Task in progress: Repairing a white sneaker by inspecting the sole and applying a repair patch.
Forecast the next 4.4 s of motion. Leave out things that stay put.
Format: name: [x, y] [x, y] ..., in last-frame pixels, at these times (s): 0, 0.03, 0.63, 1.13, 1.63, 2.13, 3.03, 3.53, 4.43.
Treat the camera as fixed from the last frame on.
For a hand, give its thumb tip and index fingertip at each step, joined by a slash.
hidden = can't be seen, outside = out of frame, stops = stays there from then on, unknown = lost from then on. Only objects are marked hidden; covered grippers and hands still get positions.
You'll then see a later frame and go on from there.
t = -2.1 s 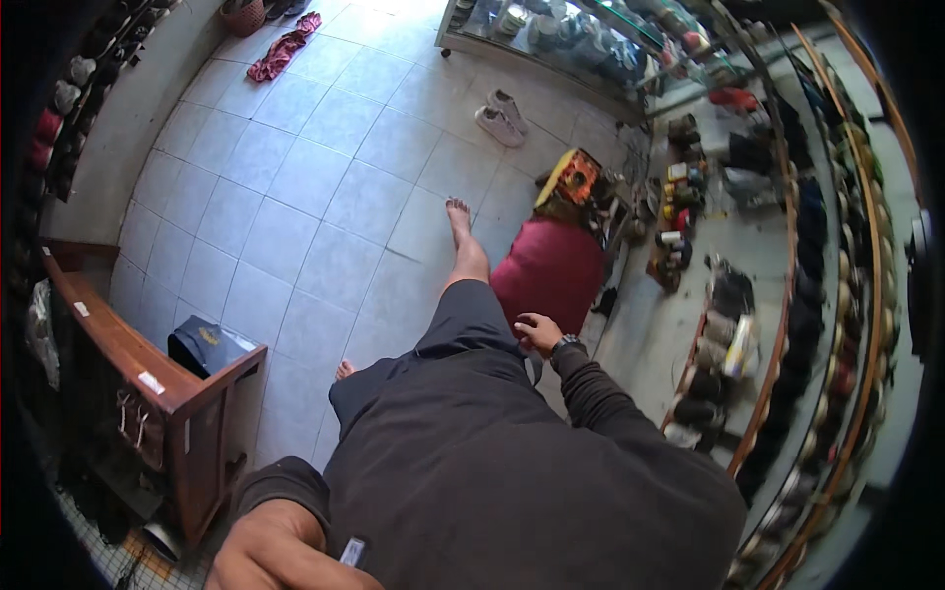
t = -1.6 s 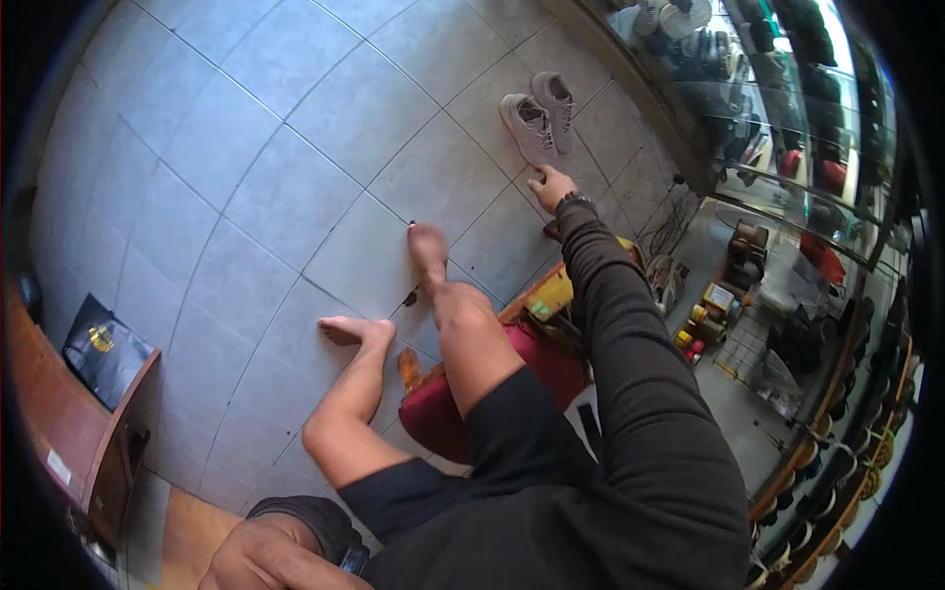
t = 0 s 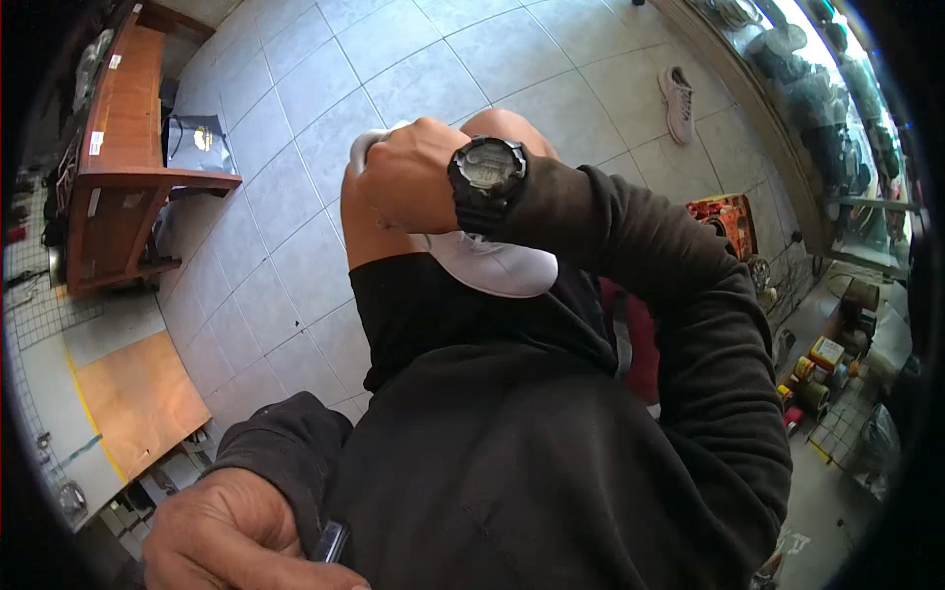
white sneaker: [475, 254] [475, 255] [435, 230] stops
white sneaker: [678, 105] [678, 105] [678, 105] [675, 103] [660, 101] [593, 66] [509, 185] [513, 177] [516, 184]
right hand: [397, 203]/[410, 188] [393, 209]/[398, 189] [654, 100]/[656, 87] [676, 105]/[688, 85] [663, 112]/[667, 106] [599, 26]/[596, 17] [551, 250]/[575, 151] [558, 253]/[582, 178] [499, 321]/[499, 262]

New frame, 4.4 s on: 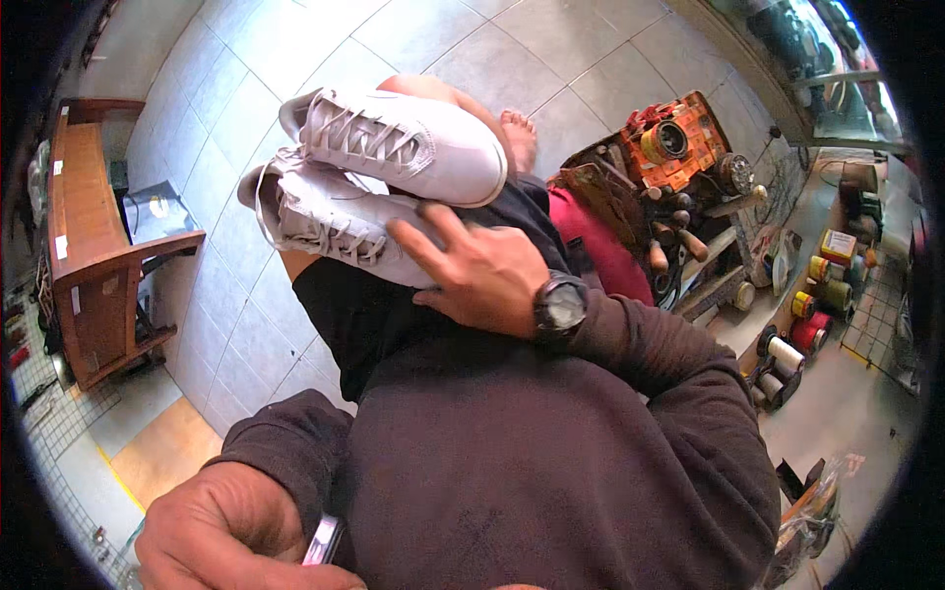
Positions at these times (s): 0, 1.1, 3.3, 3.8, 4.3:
white sneaker: [343, 224] [359, 177] stops
white sneaker: [396, 145] [489, 80] [489, 63] stops
right hand: [427, 297]/[396, 232] [653, 257]/[591, 145] outside [752, 223]/[751, 227] [734, 255]/[740, 258]

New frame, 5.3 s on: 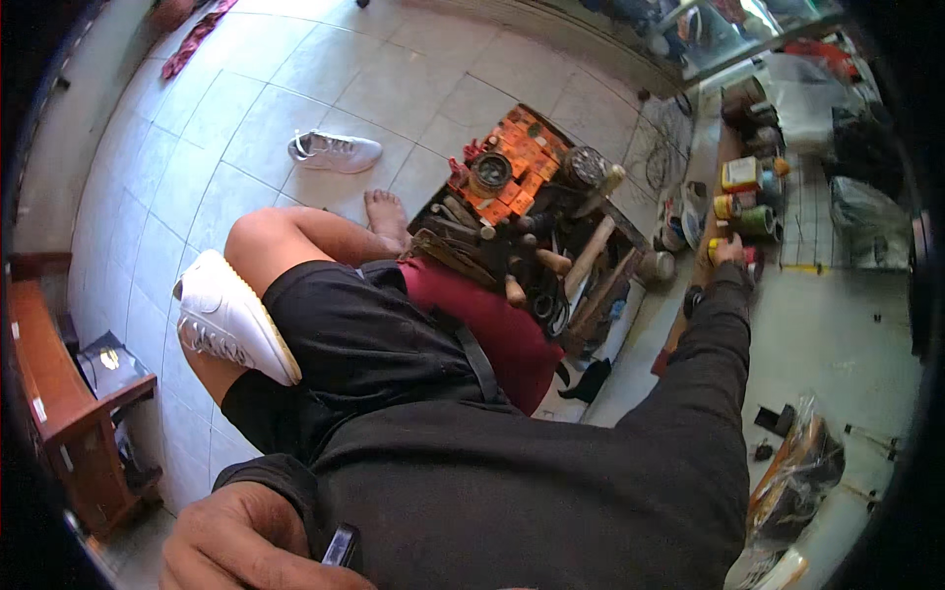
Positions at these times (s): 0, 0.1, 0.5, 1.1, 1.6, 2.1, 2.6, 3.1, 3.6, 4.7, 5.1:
small yellow glue can: [718, 251] [719, 248] [618, 134] [514, 138] stops
right hand: [719, 237]/[734, 230] [718, 232]/[732, 228] [623, 141]/[639, 116] [513, 149]/[519, 111] [554, 114]/[564, 96] [531, 127]/[542, 106] [551, 109]/[561, 93] [578, 166]/[577, 157] [561, 228]/[567, 221] [481, 191]/[488, 174] [602, 150]/[600, 146]

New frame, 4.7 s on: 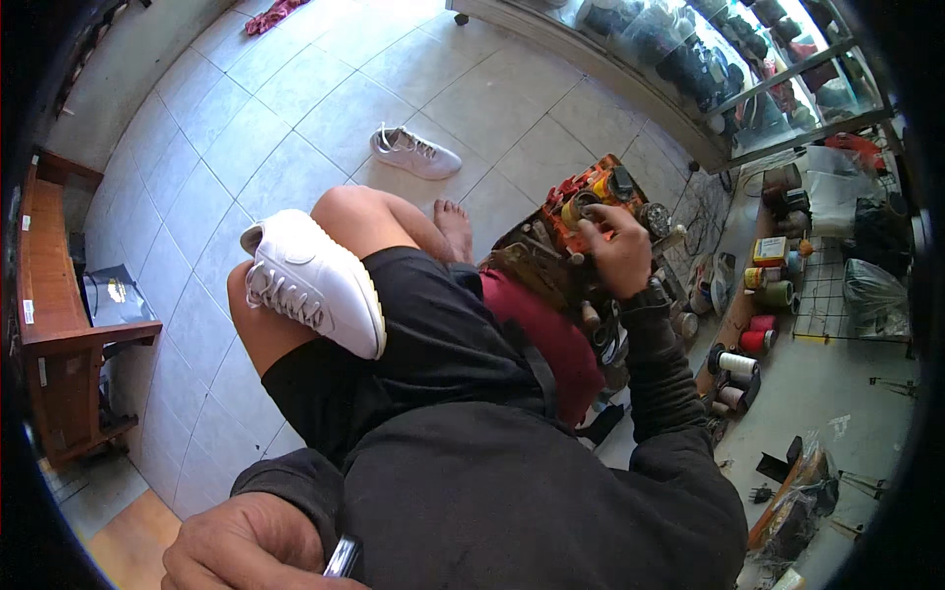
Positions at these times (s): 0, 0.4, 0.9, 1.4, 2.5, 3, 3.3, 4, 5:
small yellow glue can: [613, 184] [613, 184] [613, 184] [613, 184] [613, 184] [613, 184] [613, 184] [632, 178] [609, 178]
thin metal prying tool: hidden hidden hidden hidden [628, 207] [628, 206] [640, 211] [655, 162] [624, 202]
right hand: [584, 222]/[590, 209] [678, 211]/[675, 207] [667, 283]/[666, 282] [618, 246]/[614, 248] [634, 239]/[635, 208] [635, 238]/[634, 207] [632, 231]/[634, 201] [628, 175]/[645, 169] [632, 217]/[630, 207]

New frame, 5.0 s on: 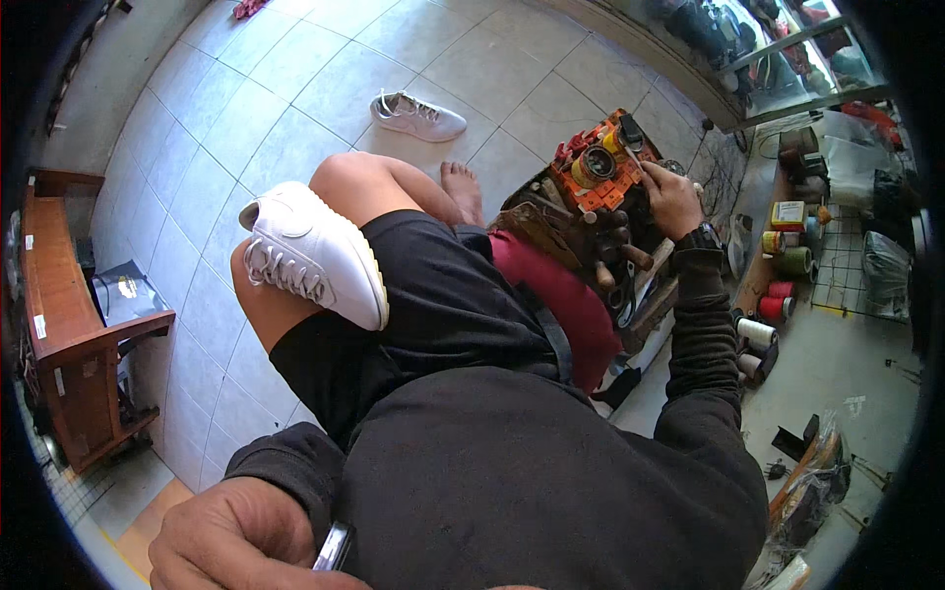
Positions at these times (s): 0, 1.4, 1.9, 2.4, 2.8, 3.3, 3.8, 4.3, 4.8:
right hand: [644, 173]/[642, 163] [634, 168]/[629, 149] [632, 172]/[633, 145] stops

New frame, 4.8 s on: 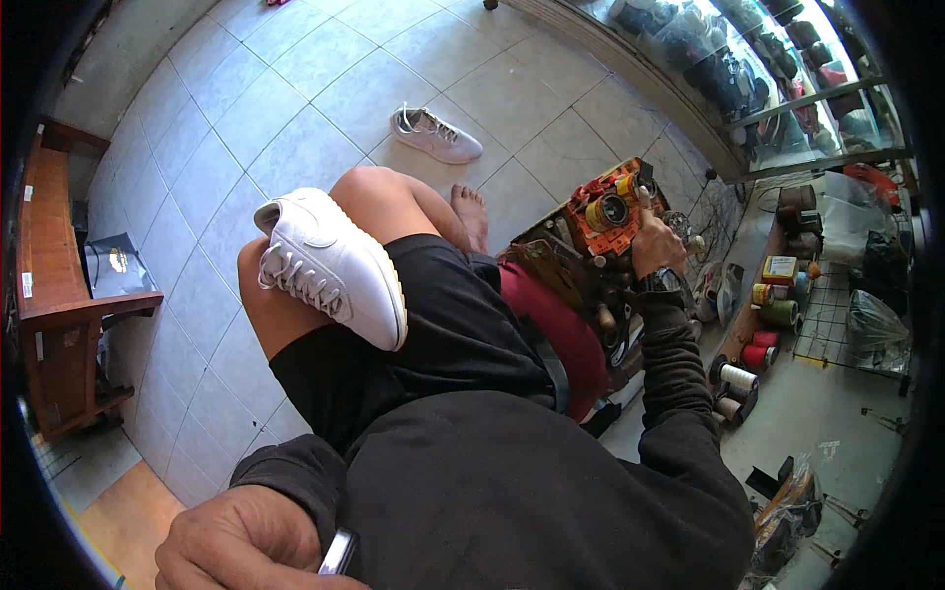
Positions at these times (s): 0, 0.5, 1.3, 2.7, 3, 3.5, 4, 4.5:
thin metal prying tool: [642, 195] [647, 198] [649, 164] [657, 162] [667, 164] [670, 183] hidden hidden
right hand: [646, 225]/[644, 190] [635, 220]/[655, 187] [630, 187]/[636, 176] [648, 179]/[644, 175] [661, 182]/[649, 170] [667, 184]/[659, 173] [669, 187]/[662, 181] [677, 185]/[660, 182]

